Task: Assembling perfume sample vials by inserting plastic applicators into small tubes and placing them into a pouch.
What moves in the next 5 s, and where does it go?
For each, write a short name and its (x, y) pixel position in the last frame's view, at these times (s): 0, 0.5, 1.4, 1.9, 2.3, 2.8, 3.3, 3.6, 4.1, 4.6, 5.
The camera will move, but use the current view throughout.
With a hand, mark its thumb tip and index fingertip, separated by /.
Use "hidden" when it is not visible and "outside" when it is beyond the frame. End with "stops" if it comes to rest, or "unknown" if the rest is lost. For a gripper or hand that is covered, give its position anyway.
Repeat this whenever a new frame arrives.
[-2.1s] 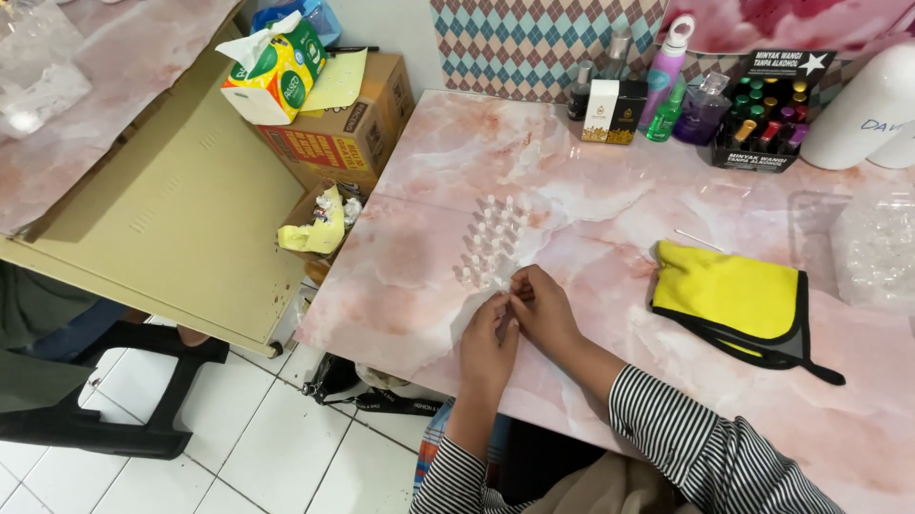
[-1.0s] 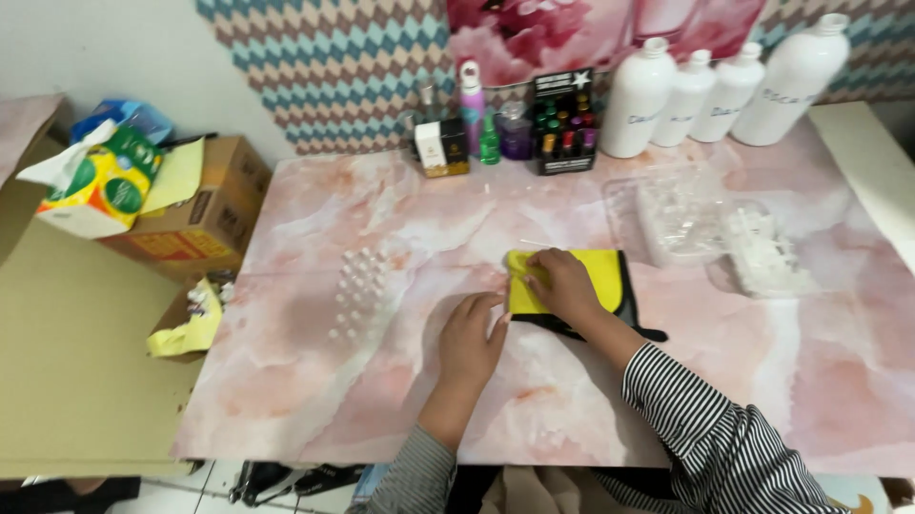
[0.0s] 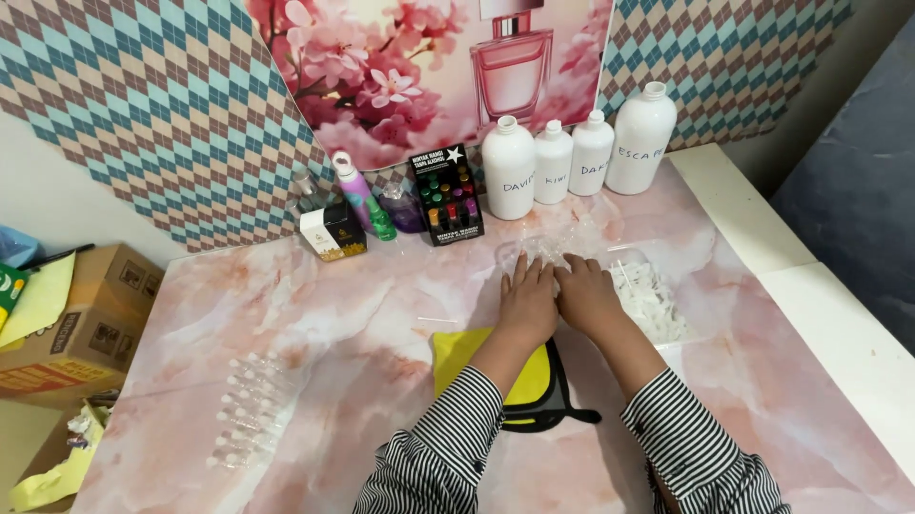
white cotton swab: (437, 320) (437, 320) hidden hidden hidden (430, 310) (438, 301) (433, 307) (432, 314) (432, 314) (443, 309)
small clear sample vial: hidden hidden (432, 310) (408, 318) (403, 316) (402, 314) (416, 319) stops
left hand: (550, 300)/(549, 265) (551, 294)/(553, 269) (430, 313)/(435, 297) (420, 314)/(412, 315) (392, 306)/(410, 304) (401, 308)/(407, 304) (426, 319)/(417, 312) (427, 321)/(418, 314) stops
right hand: (565, 294)/(557, 272) (560, 277)/(558, 276) (436, 330)/(432, 322) (454, 342)/(444, 326) (453, 338)/(438, 326) (442, 321)/(436, 310) (444, 297)/(458, 283) (440, 302)/(455, 293) (436, 308)/(448, 301) (434, 309)/(449, 303) (449, 299)/(463, 295)

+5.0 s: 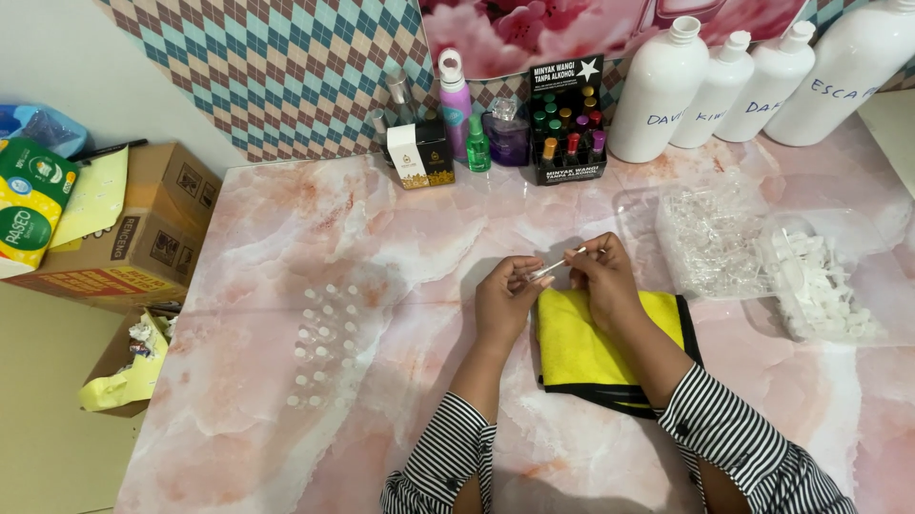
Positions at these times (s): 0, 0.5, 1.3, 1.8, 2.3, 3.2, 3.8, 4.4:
left hand: (552, 280)/(542, 263) (552, 276)/(541, 262) (541, 265)/(539, 258) (552, 281)/(537, 257) (548, 271)/(538, 258) (541, 267)/(541, 260) (525, 260)/(540, 261) (553, 274)/(538, 257)
right hand: (568, 251)/(585, 248) (577, 244)/(594, 241) (567, 249)/(581, 249) (584, 236)/(599, 241) (567, 245)/(585, 250) (584, 236)/(597, 242) (560, 250)/(576, 255) (563, 249)/(578, 254)

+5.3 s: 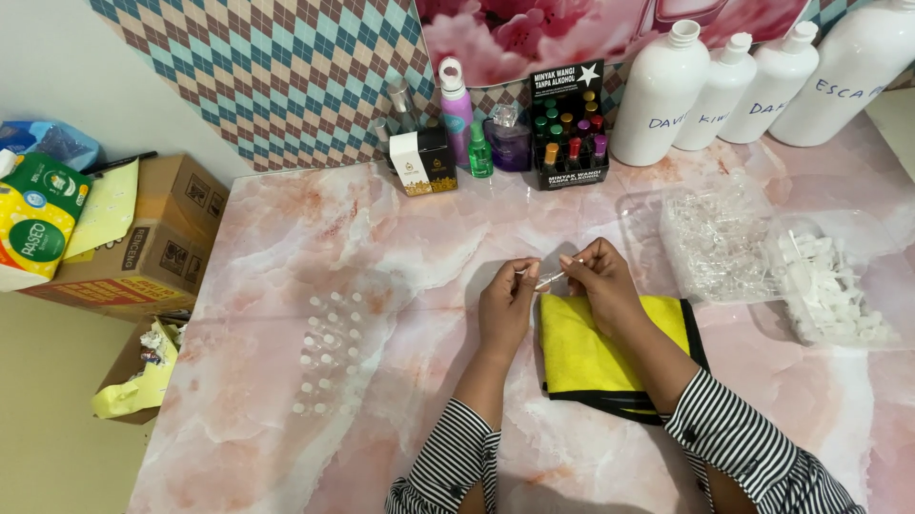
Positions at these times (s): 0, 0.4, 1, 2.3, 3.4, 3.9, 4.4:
small clear sample vial: (545, 281) (538, 281) (525, 271) stops
left hand: (534, 267)/(539, 261) (553, 281)/(539, 263) (542, 282)/(530, 259) (531, 261)/(544, 289) (542, 272)/(533, 261) (543, 269)/(542, 270) (545, 275)/(535, 261)
right hand: (561, 256)/(578, 261) (581, 244)/(595, 253) (563, 251)/(577, 254) (577, 245)/(589, 252) (565, 256)/(580, 262) (570, 250)/(584, 256) (579, 247)/(593, 254)

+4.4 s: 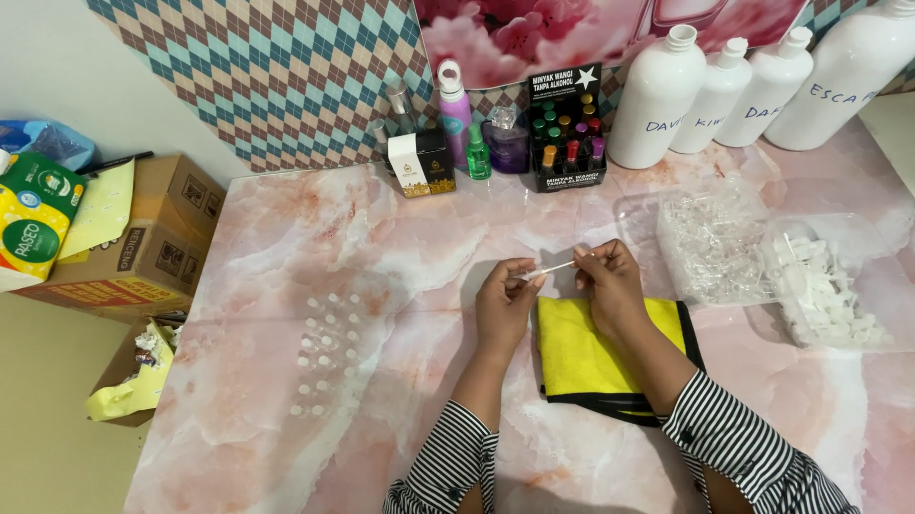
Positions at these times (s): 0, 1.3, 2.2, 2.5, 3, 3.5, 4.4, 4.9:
left hand: (544, 277)/(534, 262) (553, 287)/(543, 273) (531, 266)/(537, 266) (528, 264)/(538, 277) (547, 280)/(537, 267) (540, 270)/(539, 265) (533, 269)/(534, 263) (544, 279)/(537, 264)

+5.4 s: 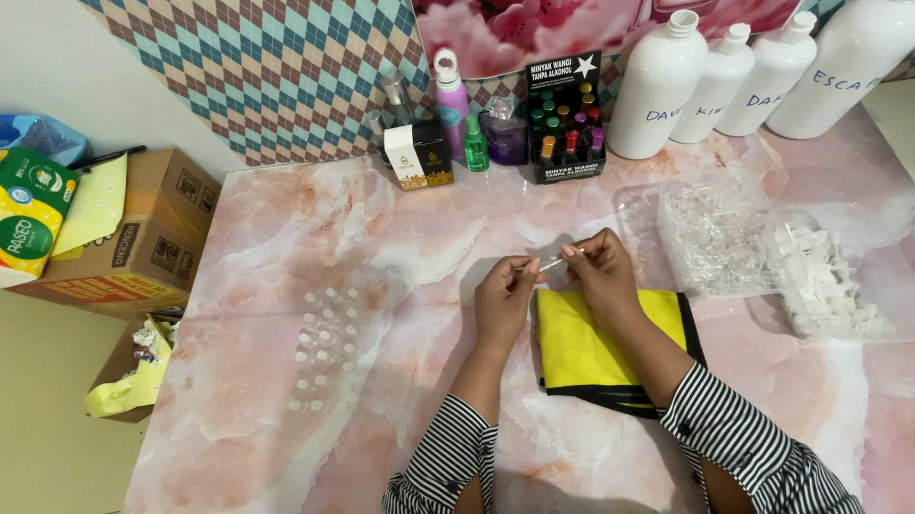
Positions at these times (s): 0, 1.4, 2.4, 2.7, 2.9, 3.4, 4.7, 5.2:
small clear sample vial: (538, 268) (537, 270) (535, 271) (537, 268) (538, 271) (536, 271) (534, 271) (506, 268)
left hand: (538, 263)/(539, 261) (548, 277)/(539, 261) (530, 261)/(538, 260) (527, 259)/(538, 262) (532, 262)/(543, 272) (550, 272)/(542, 263) (550, 278)/(535, 262) (508, 254)/(515, 246)

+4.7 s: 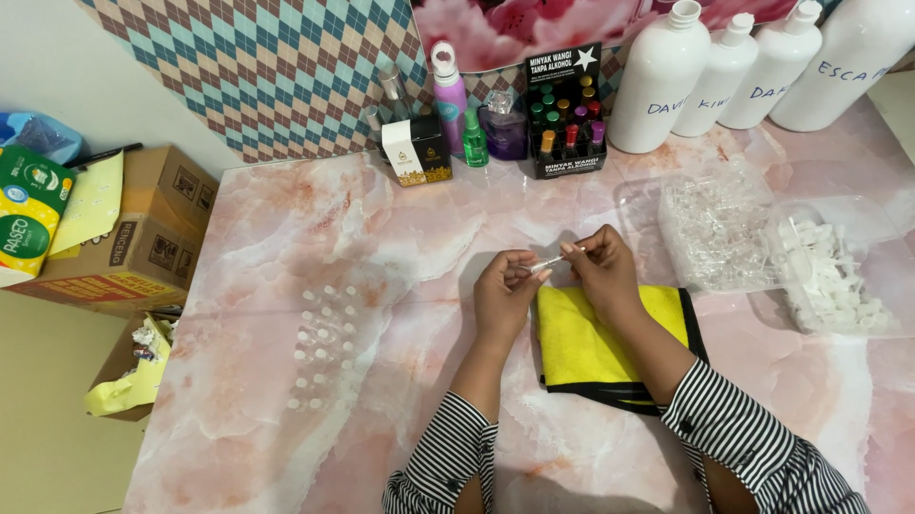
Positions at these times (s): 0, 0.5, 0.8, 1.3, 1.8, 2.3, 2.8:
white cotton swab: (553, 260) (545, 262) (532, 286) (528, 285) (528, 285) (528, 285) hidden
small clear sample vial: (533, 267) (505, 265) (516, 256) (516, 256) (528, 256) (526, 252) (533, 258)
yellow cloth with black trim: (616, 344) (616, 344) (616, 344) (609, 333) (604, 324) stops
left hand: (550, 274)/(534, 258) (508, 250)/(514, 242) (512, 251)/(521, 247) (510, 250)/(524, 254) (530, 257)/(538, 254) (515, 251)/(527, 246) (542, 265)/(535, 253)
right hand: (563, 241)/(580, 250) (556, 255)/(579, 251) (554, 282)/(559, 275) (540, 286)/(543, 276) (542, 268)/(545, 263) (546, 272)/(547, 267) (548, 265)/(546, 261)

